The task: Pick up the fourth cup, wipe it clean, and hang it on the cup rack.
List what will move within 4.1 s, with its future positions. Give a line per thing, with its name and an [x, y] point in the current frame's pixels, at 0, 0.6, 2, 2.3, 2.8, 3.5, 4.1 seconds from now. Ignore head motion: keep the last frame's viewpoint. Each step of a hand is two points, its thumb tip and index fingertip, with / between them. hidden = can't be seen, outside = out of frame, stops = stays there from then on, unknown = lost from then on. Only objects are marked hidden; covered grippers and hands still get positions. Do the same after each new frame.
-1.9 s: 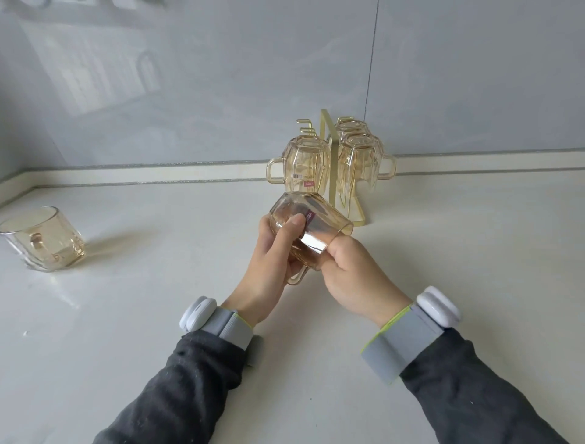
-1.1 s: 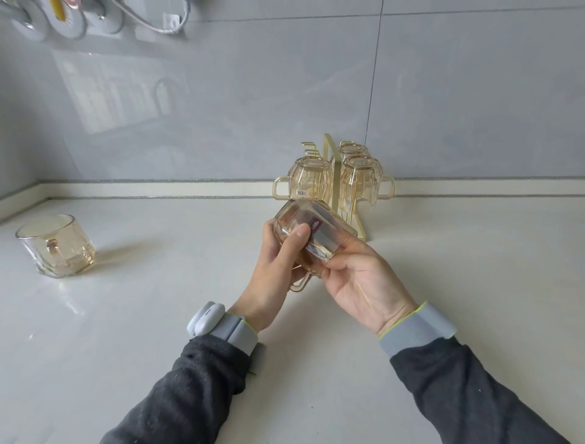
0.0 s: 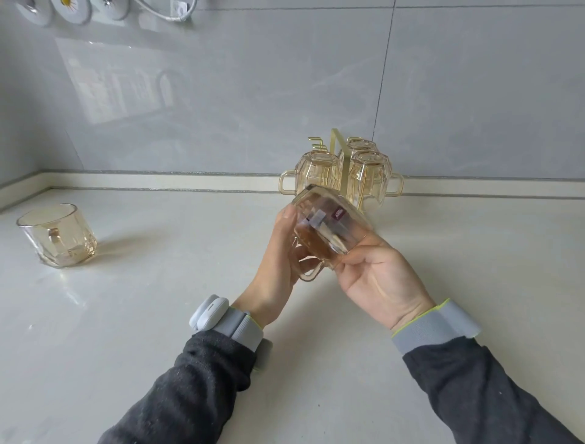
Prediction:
amber glass cup with handle: [330, 222] [327, 224] [313, 231] [305, 225] stops
brown cloth: [327, 229] [329, 229] [323, 238] [330, 254] [326, 246] [324, 244] [329, 252]
left hand: [298, 205]/[319, 208] [339, 249]/[306, 197] [307, 231]/[309, 229] [301, 226]/[283, 207] [301, 229]/[301, 221] [303, 230]/[300, 220] [302, 229]/[294, 214]
right hand: [335, 263]/[318, 207] [336, 256]/[322, 211] [317, 232]/[301, 219] [321, 239]/[310, 228] [316, 239]/[305, 224] [319, 234]/[304, 223] [315, 240]/[305, 222]

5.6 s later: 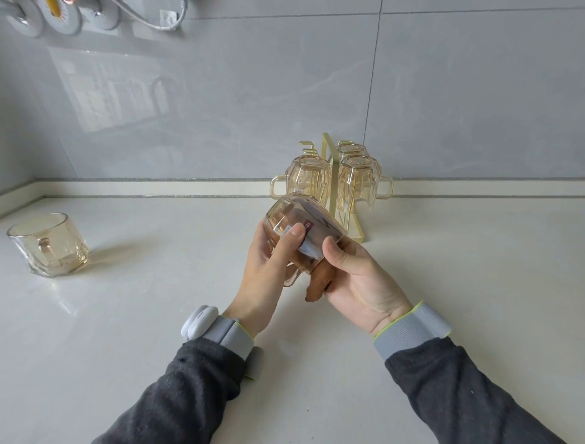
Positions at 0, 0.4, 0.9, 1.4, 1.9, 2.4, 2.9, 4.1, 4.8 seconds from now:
brown cloth: [315, 250] [330, 262] [315, 252] [315, 253] [331, 261] [316, 253] [318, 243] [327, 262] [317, 253]
left hand: [303, 228]/[299, 219] [308, 225]/[282, 209] [302, 235]/[298, 225] [303, 232]/[297, 226] [307, 230]/[282, 214] [312, 237]/[295, 220] [311, 230]/[304, 236] [309, 232]/[282, 207] [312, 240]/[302, 223]
right hand: [317, 231]/[292, 219] [310, 233]/[305, 228] [313, 236]/[291, 217] [314, 234]/[292, 218] [319, 235]/[304, 225] [315, 248]/[297, 223] [303, 262]/[291, 235] [320, 237]/[304, 218] [323, 247]/[301, 221]

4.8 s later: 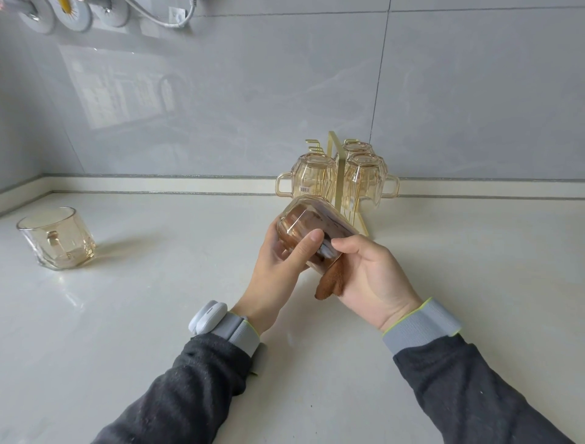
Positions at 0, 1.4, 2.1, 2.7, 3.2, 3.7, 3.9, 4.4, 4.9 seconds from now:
amber glass cup with handle: [314, 233] [310, 227] [315, 228] [319, 228] [317, 228] [303, 223] [301, 224] [313, 229] [310, 227]
brown cloth: [323, 250] [323, 251] [324, 241] [326, 246] [324, 246] [333, 259] [338, 263] [322, 251] [328, 257]
left hand: [318, 237]/[307, 220] [319, 233]/[295, 211] [323, 227]/[315, 227] [316, 236]/[314, 228] [310, 235]/[313, 226] [310, 233]/[285, 202] [312, 233]/[281, 198] [308, 234]/[306, 222] [305, 231]/[302, 223]
right hand: [329, 244]/[307, 217] [326, 235]/[306, 214] [314, 254]/[300, 222] [320, 254]/[306, 210] [331, 227]/[307, 207] [332, 228]/[308, 216] [330, 230]/[315, 229] [327, 226]/[303, 208] [324, 229]/[301, 210]

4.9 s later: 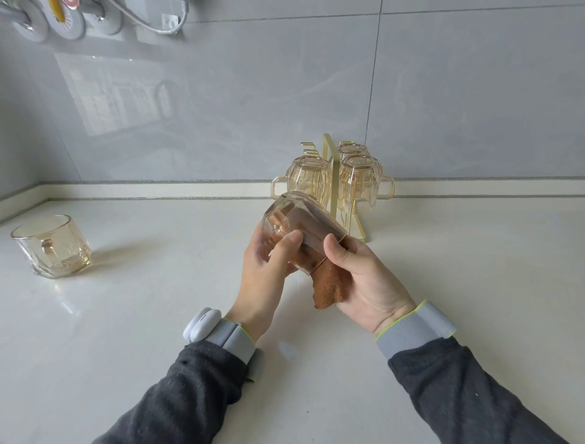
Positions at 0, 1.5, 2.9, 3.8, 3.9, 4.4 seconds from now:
left hand: [299, 234]/[297, 226] [296, 236]/[309, 237] [295, 242]/[290, 222] [300, 245]/[298, 227] [299, 244]/[298, 228] [296, 240]/[286, 220]
right hand: [318, 232]/[295, 213] [305, 262]/[286, 227] [312, 237]/[289, 215] [312, 246]/[293, 216] [312, 246]/[290, 216] [312, 237]/[293, 220]

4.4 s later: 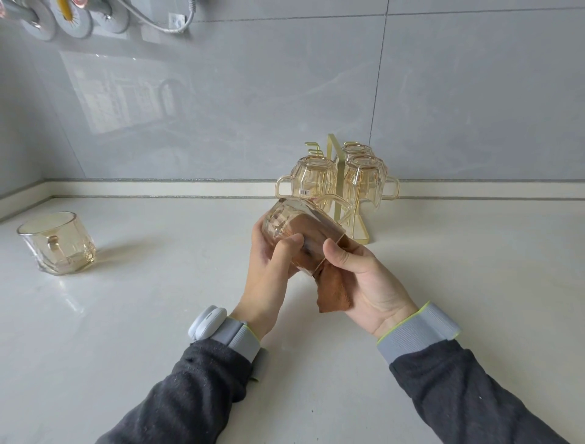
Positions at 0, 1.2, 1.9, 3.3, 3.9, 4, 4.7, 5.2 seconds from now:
amber glass cup with handle: [303, 233] [316, 232] [312, 234] [297, 231] [309, 236] [308, 236] [283, 229] [279, 230]
brown cloth: [325, 263] [323, 251] [320, 249] [328, 268] [321, 261] [322, 261] [341, 263] [349, 251]
left hand: [302, 239]/[291, 220] [303, 235]/[295, 217] [310, 243]/[306, 230] [302, 236]/[288, 213] [305, 243]/[305, 228] [304, 242]/[305, 228] [292, 231]/[264, 216] [295, 233]/[258, 214]
right hand: [318, 236]/[298, 220] [315, 251]/[303, 216] [307, 266]/[289, 233] [315, 243]/[302, 229] [320, 249]/[300, 217] [314, 249]/[297, 217] [339, 231]/[320, 236] [352, 225]/[335, 221]

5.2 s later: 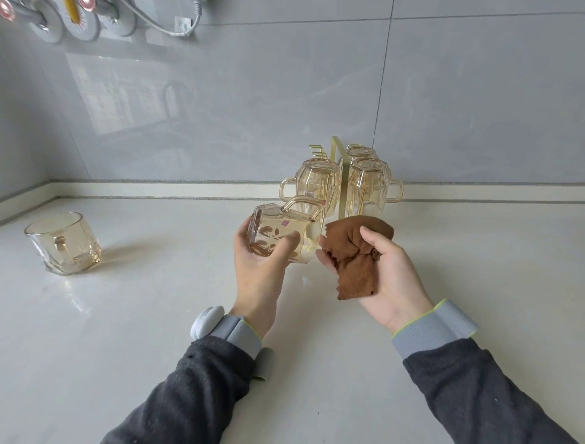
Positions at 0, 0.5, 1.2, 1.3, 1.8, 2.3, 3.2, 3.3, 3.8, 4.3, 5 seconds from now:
amber glass cup with handle: [284, 233] [293, 235] [292, 233] [287, 233] [293, 238] [285, 235] [280, 235] [280, 236] [289, 238] [294, 240] [296, 243]
brown cloth: [354, 254] [337, 243] [320, 241] [315, 239] [328, 239] [317, 243] [354, 242] [367, 224] [325, 245] [324, 243] [340, 236]
left hand: [300, 236]/[263, 216] [317, 244]/[271, 221] [316, 247]/[272, 217] [310, 246]/[269, 216] [315, 263]/[284, 220] [305, 247]/[268, 215] [301, 244]/[260, 212] [303, 248]/[265, 214] [314, 259]/[286, 212] [318, 262]/[294, 213] [310, 244]/[288, 219]
right hand: [357, 228]/[339, 224] [340, 242]/[338, 225] [337, 253]/[321, 224] [327, 256]/[313, 221] [332, 253]/[320, 245] [325, 256]/[307, 221] [359, 240]/[349, 226] [369, 233]/[365, 202] [345, 245]/[324, 240] [335, 237]/[329, 224] [346, 225]/[350, 206]

